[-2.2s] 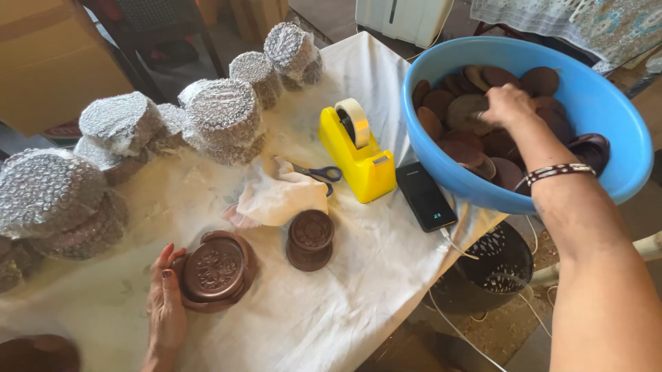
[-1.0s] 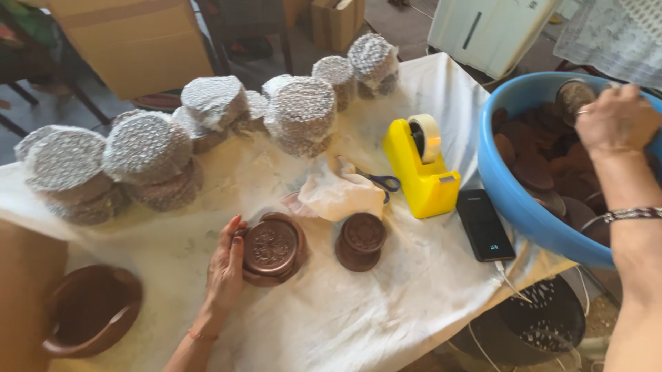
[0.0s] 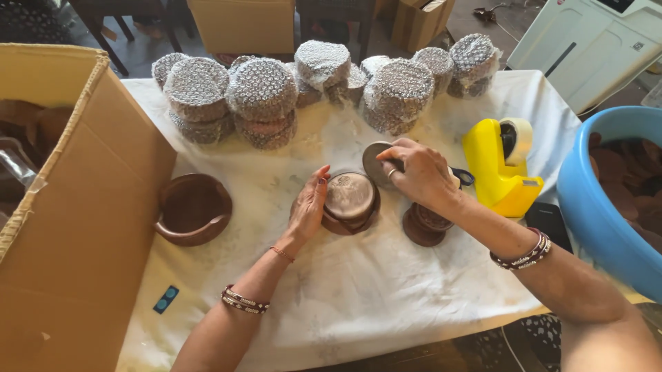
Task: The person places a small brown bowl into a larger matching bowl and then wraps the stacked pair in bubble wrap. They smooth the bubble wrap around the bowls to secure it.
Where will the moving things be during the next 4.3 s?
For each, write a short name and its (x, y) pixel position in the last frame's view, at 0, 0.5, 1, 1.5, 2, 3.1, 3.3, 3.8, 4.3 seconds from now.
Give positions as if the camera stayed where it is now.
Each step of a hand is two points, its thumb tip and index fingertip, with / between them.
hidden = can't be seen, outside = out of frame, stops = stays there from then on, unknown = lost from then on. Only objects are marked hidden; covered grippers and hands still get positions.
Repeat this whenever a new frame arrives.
round engraved wooden coaster: (382, 163) (348, 198) (351, 198) (351, 198) (352, 200) (352, 190) (350, 194) (348, 199) (347, 199)
crumpled white cloth: (447, 178) (447, 178) (447, 178) (447, 178) (447, 178) (447, 178) (447, 178) (447, 178) (409, 170)
left hand: (323, 180)/(326, 166) (324, 179)/(328, 166) (336, 188)/(330, 171) (335, 190)/(333, 177) (336, 189)/(334, 176) (330, 183)/(334, 172) (332, 185)/(333, 173) stops
right hand: (385, 167)/(383, 161) (373, 174)/(369, 166) (353, 207)/(353, 182) (347, 230)/(346, 193) (349, 227)/(347, 192) (374, 184)/(374, 174) (368, 192)/(368, 182) (382, 181)/(379, 170) (418, 185)/(405, 167)

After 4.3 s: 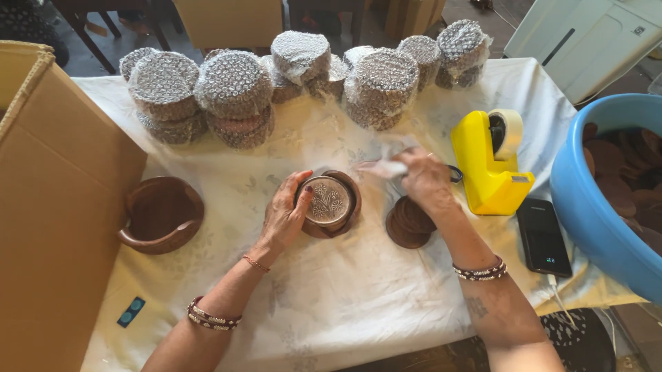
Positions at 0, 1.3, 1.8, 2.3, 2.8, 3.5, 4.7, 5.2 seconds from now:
round engraved wooden coaster: (325, 199) (323, 196) (323, 196) (323, 195) (323, 195) (323, 195) (345, 170) (344, 151)
brown wooden bowl holding coasters: (329, 206) (317, 216) (320, 215) (329, 214) (335, 211) (336, 210) (319, 200) (321, 194)
stack of small dark brown coasters: (411, 222) (405, 228) (401, 236) (414, 270) (422, 283) (639, 191) hidden hidden
crumpled white cloth: (391, 167) (436, 151) stops
left hand: (309, 188)/(308, 172) (303, 183)/(304, 169) (304, 185)/(305, 170) (304, 186)/(306, 171) (304, 185)/(307, 172) (304, 185)/(307, 172) (302, 175)/(303, 161) (324, 231)/(310, 194)
right hand: (403, 182)/(388, 163) (397, 223)/(392, 197) (393, 237)/(390, 212) (407, 268)/(399, 238) (406, 287)/(404, 247) (633, 186)/(659, 179) (322, 197)/(327, 158) (323, 182)/(330, 142)

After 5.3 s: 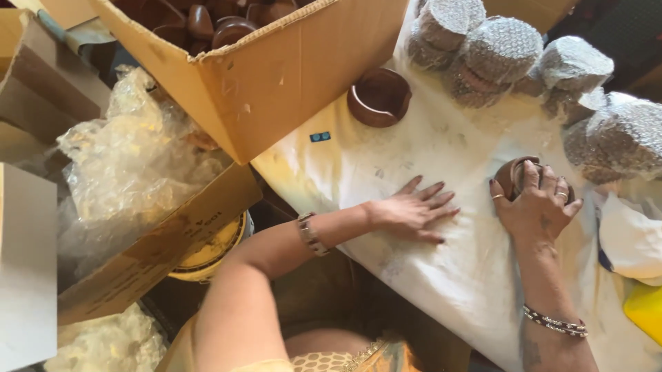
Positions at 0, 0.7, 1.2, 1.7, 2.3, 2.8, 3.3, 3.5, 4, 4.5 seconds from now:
round engraved wooden coaster: (533, 178) (532, 174) (536, 177) hidden hidden hidden hidden (544, 207) hidden hidden
brown wooden bowl holding coasters: (528, 183) (525, 184) (536, 187) (590, 199) (647, 187) stops
clear bubble wrap piece: hidden hidden (75, 71) (514, 136) (514, 163) (529, 178) (539, 179) (542, 178) (527, 178) (516, 180)
left hand: (439, 240)/(456, 207) (102, 106)/(83, 100) (69, 110)/(23, 92) (482, 142)/(495, 125) (500, 162)/(508, 145) (502, 180)/(510, 155) (501, 167)/(515, 139) (498, 163)/(510, 134) (508, 174)/(515, 151) (505, 165)/(525, 134)
right hand: (493, 187)/(530, 163) (493, 185)/(530, 162) (497, 188)/(532, 165) (500, 193)/(541, 174) (534, 196)/(545, 195) (531, 196)/(573, 184) (581, 205)/(593, 195) (588, 204)/(604, 197) (559, 201)/(572, 196) (565, 204)/(574, 196)

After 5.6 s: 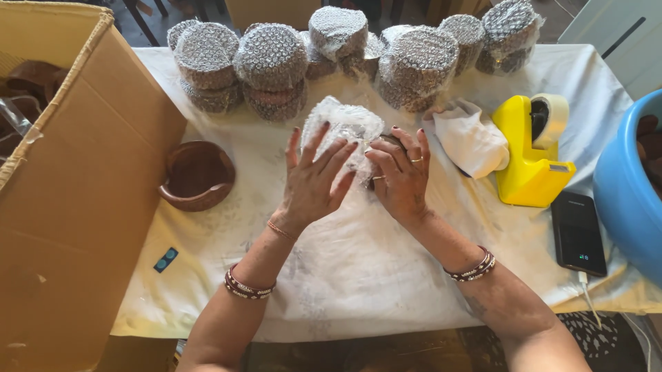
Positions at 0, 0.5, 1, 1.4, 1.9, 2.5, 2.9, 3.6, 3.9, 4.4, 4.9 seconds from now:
clear bubble wrap piece: (343, 136) (357, 145) (352, 132) (366, 127) (370, 130) (364, 129) (363, 134) (360, 132) (332, 116) (355, 143) (355, 140)
left hand: (350, 169)/(353, 148) (339, 158)/(335, 159) (344, 164)/(347, 160) (365, 175)/(347, 157) (334, 155)/(331, 155) (346, 161)/(341, 161) (353, 171)/(352, 170) (343, 160)/(338, 156) (313, 141)/(306, 141) (328, 154)/(322, 153) (342, 165)/(344, 157)
right hand: (378, 161)/(371, 154) (402, 143)/(398, 143) (358, 173)/(358, 158) (372, 159)/(372, 154) (384, 149)/(381, 145) (372, 161)/(370, 150) (375, 161)/(370, 155) (371, 160)/(367, 151) (430, 128)/(436, 114) (367, 170)/(378, 143) (353, 177)/(358, 171)

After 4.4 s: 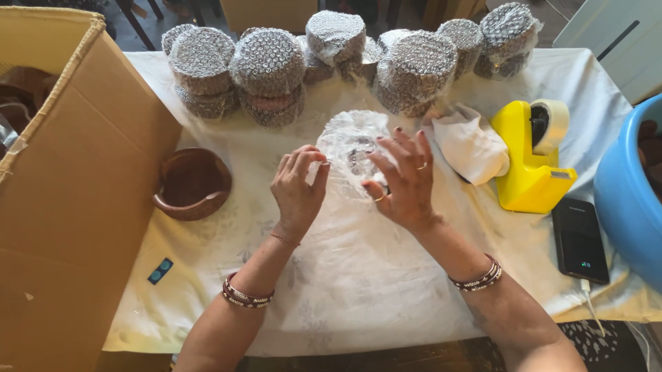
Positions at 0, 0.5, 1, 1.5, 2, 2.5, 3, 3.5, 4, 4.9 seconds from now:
clear bubble wrap piece: (353, 150) (353, 147) (337, 158) (344, 152) (323, 156) (374, 153) (361, 164) (349, 168) (326, 160) (304, 184)
left hand: (326, 161)/(320, 160) (340, 172)/(342, 164) (296, 147)/(291, 139) (299, 159)/(297, 142) (308, 163)/(288, 131) (348, 184)/(362, 180) (317, 154)/(316, 146) (313, 150)/(310, 148) (263, 142)/(262, 134) (347, 172)/(346, 172)
right hand: (365, 177)/(377, 150) (351, 184)/(356, 178) (340, 195)/(348, 195) (376, 164)/(373, 161) (365, 187)/(354, 182) (370, 166)/(386, 147) (402, 144)/(407, 142) (371, 162)/(386, 142) (391, 147)/(400, 138) (370, 170)/(365, 157)

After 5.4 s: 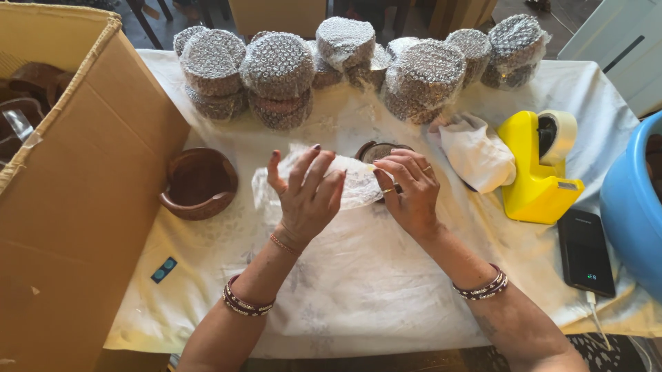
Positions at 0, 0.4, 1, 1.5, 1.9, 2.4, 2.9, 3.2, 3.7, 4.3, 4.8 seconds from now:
clear bubble wrap piece: (319, 183) (304, 175) (316, 174) (307, 168) (307, 169) (312, 170) (310, 172) (311, 174) (309, 171) (316, 170) (306, 170)
left hand: (345, 173)/(340, 178) (360, 183)/(350, 176) (354, 187)/(347, 183) (348, 178)/(348, 166) (343, 175)/(348, 159) (347, 175)/(347, 170) (357, 188)/(352, 178) (356, 188)/(349, 176) (349, 190)/(349, 177) (335, 178)/(333, 172) (344, 177)/(335, 187)
right hand: (378, 169)/(378, 162) (372, 178)/(374, 173) (389, 169)/(389, 163) (366, 184)/(367, 175) (366, 180)/(372, 167) (364, 184)/(370, 170) (369, 183)/(373, 178) (374, 179)/(377, 177) (358, 189)/(364, 181) (375, 181)/(378, 178) (359, 192)/(361, 188)

